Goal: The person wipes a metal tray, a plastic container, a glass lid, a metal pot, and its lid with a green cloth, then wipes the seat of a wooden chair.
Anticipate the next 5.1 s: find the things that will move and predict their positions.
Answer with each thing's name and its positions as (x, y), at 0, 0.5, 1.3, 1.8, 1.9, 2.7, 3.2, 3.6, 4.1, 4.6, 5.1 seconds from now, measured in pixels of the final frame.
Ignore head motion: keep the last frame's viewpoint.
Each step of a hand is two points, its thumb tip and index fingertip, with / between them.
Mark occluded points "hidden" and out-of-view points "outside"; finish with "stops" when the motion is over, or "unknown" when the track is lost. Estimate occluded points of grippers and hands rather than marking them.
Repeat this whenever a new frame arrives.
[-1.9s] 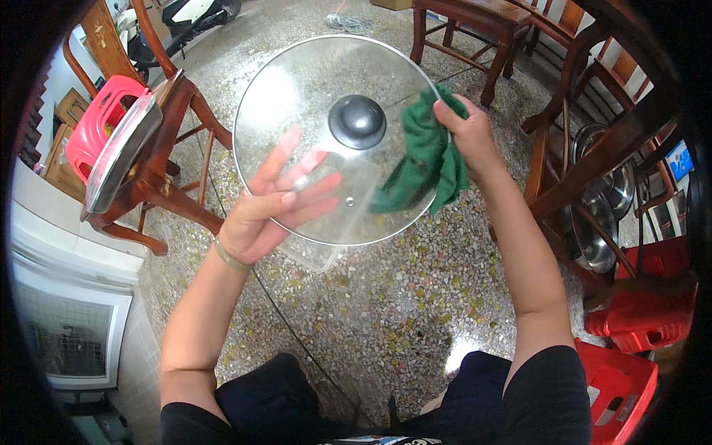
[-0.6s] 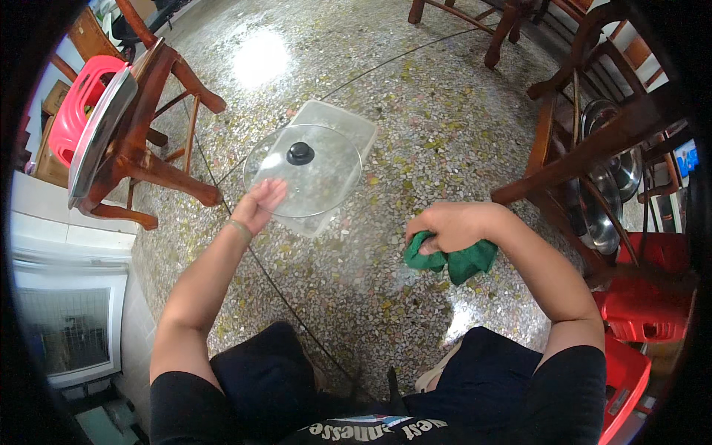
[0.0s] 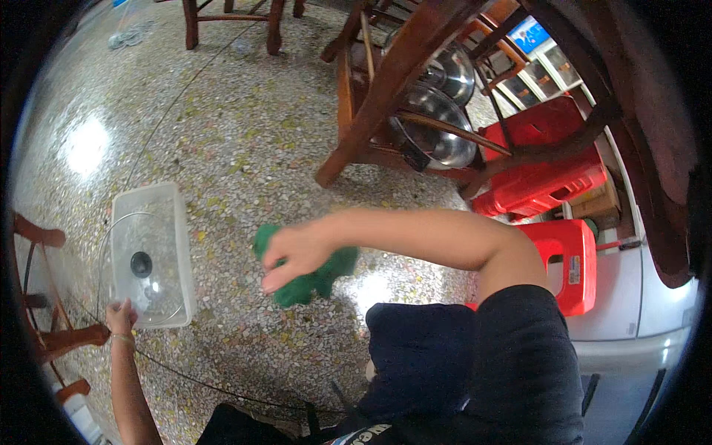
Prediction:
green cloth: (308, 273) (450, 210) (375, 300) (356, 251) (322, 248) (306, 282) (368, 213) (346, 281) (392, 295) (396, 199) (336, 188)
metal pot with black handles: (432, 128) (443, 131) (313, 250) (314, 245) (321, 248) (312, 247) (310, 253) (324, 249) (292, 254) (280, 234) (292, 240)
left hand: (126, 296)/(124, 299) (124, 304)/(106, 293) (257, 275)/(274, 276) (297, 289)/(292, 273) (299, 294)/(292, 277) (294, 287)/(294, 274) (286, 289)/(283, 277) (297, 267)/(288, 262) (196, 222)/(223, 227) (213, 208)/(232, 230) (231, 221)/(245, 246)
right hand: (273, 288)/(285, 279) (444, 178)/(455, 168) (372, 295)/(368, 286) (355, 258)/(349, 235) (316, 281)/(302, 265) (294, 287)/(281, 275) (330, 222)/(328, 218) (313, 317)/(297, 284) (380, 279)/(359, 244) (404, 198)/(417, 146) (326, 145)/(332, 138)

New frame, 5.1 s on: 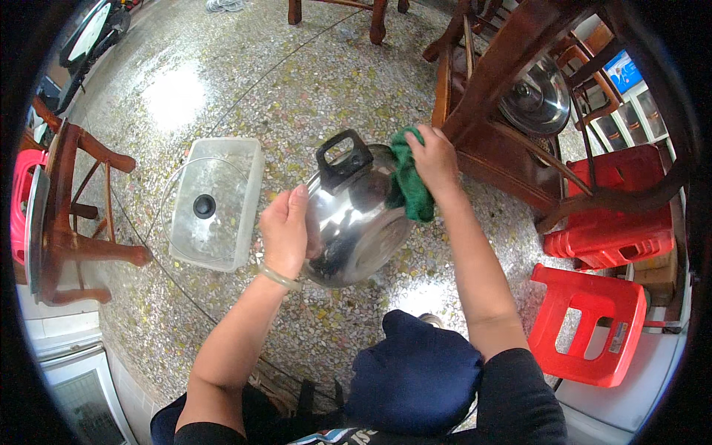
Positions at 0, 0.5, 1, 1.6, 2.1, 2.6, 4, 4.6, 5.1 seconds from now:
green cloth: (411, 178) (385, 202) (383, 212) (416, 246) (403, 190) (433, 232) (431, 181) (412, 220) (487, 215)
metal pot with black handles: (354, 214) (351, 234) (353, 253) (367, 266) (363, 233) (349, 189) (311, 162) (312, 188) (358, 199)
left hand: (299, 184)/(307, 211) (318, 194)/(322, 219) (326, 211)/(325, 229) (348, 221)/(343, 238) (301, 189)/(306, 221) (255, 172)/(280, 175) (220, 169)/(244, 157) (200, 160)/(239, 152) (178, 176)/(235, 175)
right hand: (408, 133)/(416, 128) (365, 166)/(373, 134) (381, 212)/(379, 186) (394, 215)/(388, 193) (409, 207)/(418, 181) (439, 206)/(438, 202) (414, 218)/(433, 176) (406, 195)/(398, 183) (475, 228)/(486, 193)

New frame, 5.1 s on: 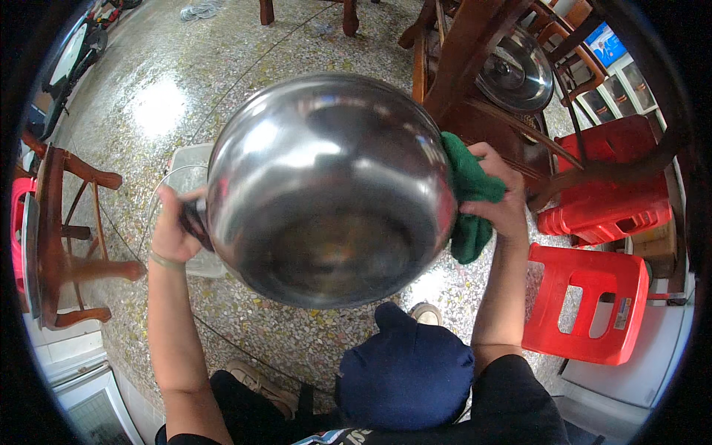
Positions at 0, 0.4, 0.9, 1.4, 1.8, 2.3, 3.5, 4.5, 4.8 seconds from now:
green cloth: (469, 195) (458, 168) (325, 155) (325, 155) (362, 202) (418, 159) (507, 220) (500, 248) (422, 296)
metal pot with black handles: (330, 190) (350, 237) (313, 228) (316, 245) (297, 178) (346, 200) (184, 195) (195, 191) (195, 191)
small round metal plate: hidden hidden hidden hidden hidden hidden hidden (501, 191) (397, 246)
left hand: (155, 186)/(212, 179) (255, 229)/(269, 248) (274, 198)/(290, 221) (267, 194)/(289, 201) (219, 180)/(242, 176) (270, 193)/(290, 223) (176, 264)/(170, 242) (252, 278)/(259, 268) (308, 248)/(319, 239)
right hand: (458, 209)/(466, 172) (463, 181)/(468, 149) (335, 196)/(342, 163) (313, 219)/(307, 190) (374, 254)/(364, 246) (414, 114)/(416, 102) (517, 183)/(518, 168) (509, 215)/(511, 211) (432, 258)/(425, 254)

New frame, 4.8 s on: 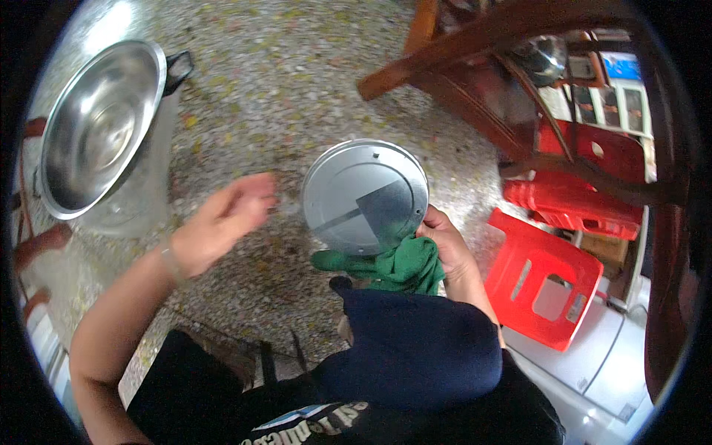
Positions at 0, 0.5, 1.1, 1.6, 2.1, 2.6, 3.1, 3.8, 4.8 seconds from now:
green cloth: (395, 265) (284, 221) (423, 240) (587, 336) (564, 338) (569, 146) (504, 92) (530, 86) (594, 254)
small round metal plate: (365, 197) (290, 141) (342, 186) (628, 280) (596, 295) hidden hidden hidden hidden
domed metal pot lid: (538, 58) (538, 58) (538, 58) (538, 58) (538, 58) (538, 58) (514, 8) (541, 54) (470, 280)
left hand: (259, 206)/(271, 188) (287, 225)/(295, 176) (300, 237)/(314, 183) (226, 245)/(231, 218) (221, 245)/(229, 228) (218, 252)/(222, 242) (232, 266)/(233, 264) (234, 263)/(234, 258) (423, 380)/(472, 282)
right hand: (411, 221)/(401, 214) (316, 278)/(300, 214) (410, 214)/(400, 177) (616, 296)/(620, 294) (604, 305)/(606, 307) (600, 131)/(596, 114) (507, 38)/(513, 34) (551, 56)/(557, 59) (581, 308)/(587, 292)

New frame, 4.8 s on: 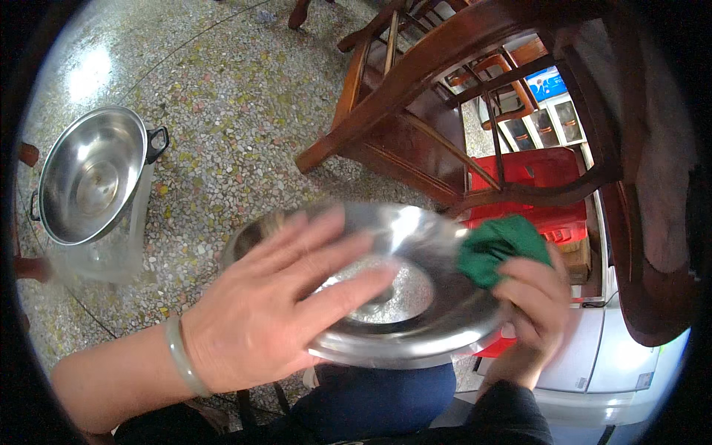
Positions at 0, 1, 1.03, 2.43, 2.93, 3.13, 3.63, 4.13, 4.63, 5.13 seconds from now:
green cloth: (501, 249) (314, 166) (305, 181) (142, 183) (226, 208) (248, 193) (216, 66) (103, 132) (162, 89) (332, 142)
domed metal pot lid: (373, 284) (193, 168) (190, 161) (133, 97) (137, 86) (141, 110) (169, 137) (172, 176) (178, 200) (161, 168)
left hand: (344, 363)/(356, 272) (79, 149)/(116, 162) (72, 141)/(112, 151) unknown
right hand: (503, 299)/(505, 283) (321, 150)/(319, 137) (314, 165)/(315, 149) (202, 180)/(127, 87) (236, 207)/(209, 184) (268, 164)/(237, 139) (224, 3)/outside (102, 137)/(99, 109) (186, 14)/outside (319, 107)/(294, 105)

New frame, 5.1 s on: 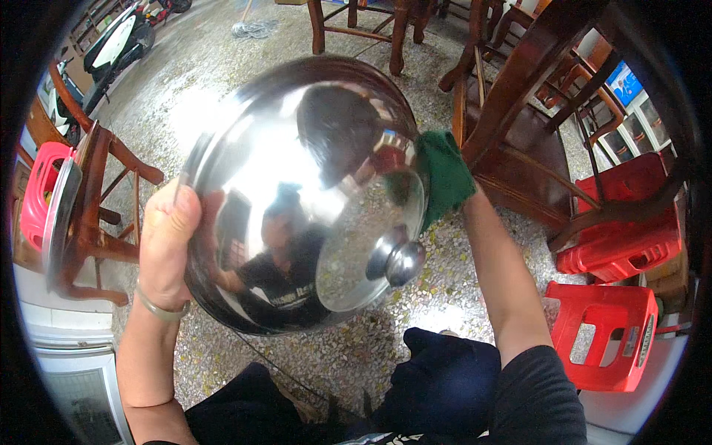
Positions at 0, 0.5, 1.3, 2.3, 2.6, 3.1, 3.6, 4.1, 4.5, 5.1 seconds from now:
green cloth: (442, 175) (461, 180) (442, 185) (331, 208) (449, 169) (470, 166) (376, 193) (418, 210) (363, 133) (377, 248)
domed metal pot lid: (306, 195) (338, 192) (307, 108) (334, 259) (313, 155) (342, 188) (334, 221) (305, 175) (318, 205) (271, 183)
left hand: (189, 185)/(222, 184) (226, 169)/(249, 174) (145, 140)/(177, 121) (281, 206)/(270, 223) (173, 161)/(210, 179) (236, 183)/(255, 181) (258, 203)/(263, 213) (199, 159)/(222, 178) (236, 158)/(271, 179) (177, 156)/(203, 161)
right hand: (428, 147)/(409, 147) (460, 136)/(451, 126) (430, 155)/(443, 142) (319, 185)/(317, 171) (445, 129)/(432, 132) (451, 132)/(449, 127) (381, 141)/(382, 125) (396, 183)/(394, 181) (339, 100)/(344, 83) (383, 275)/(369, 262)

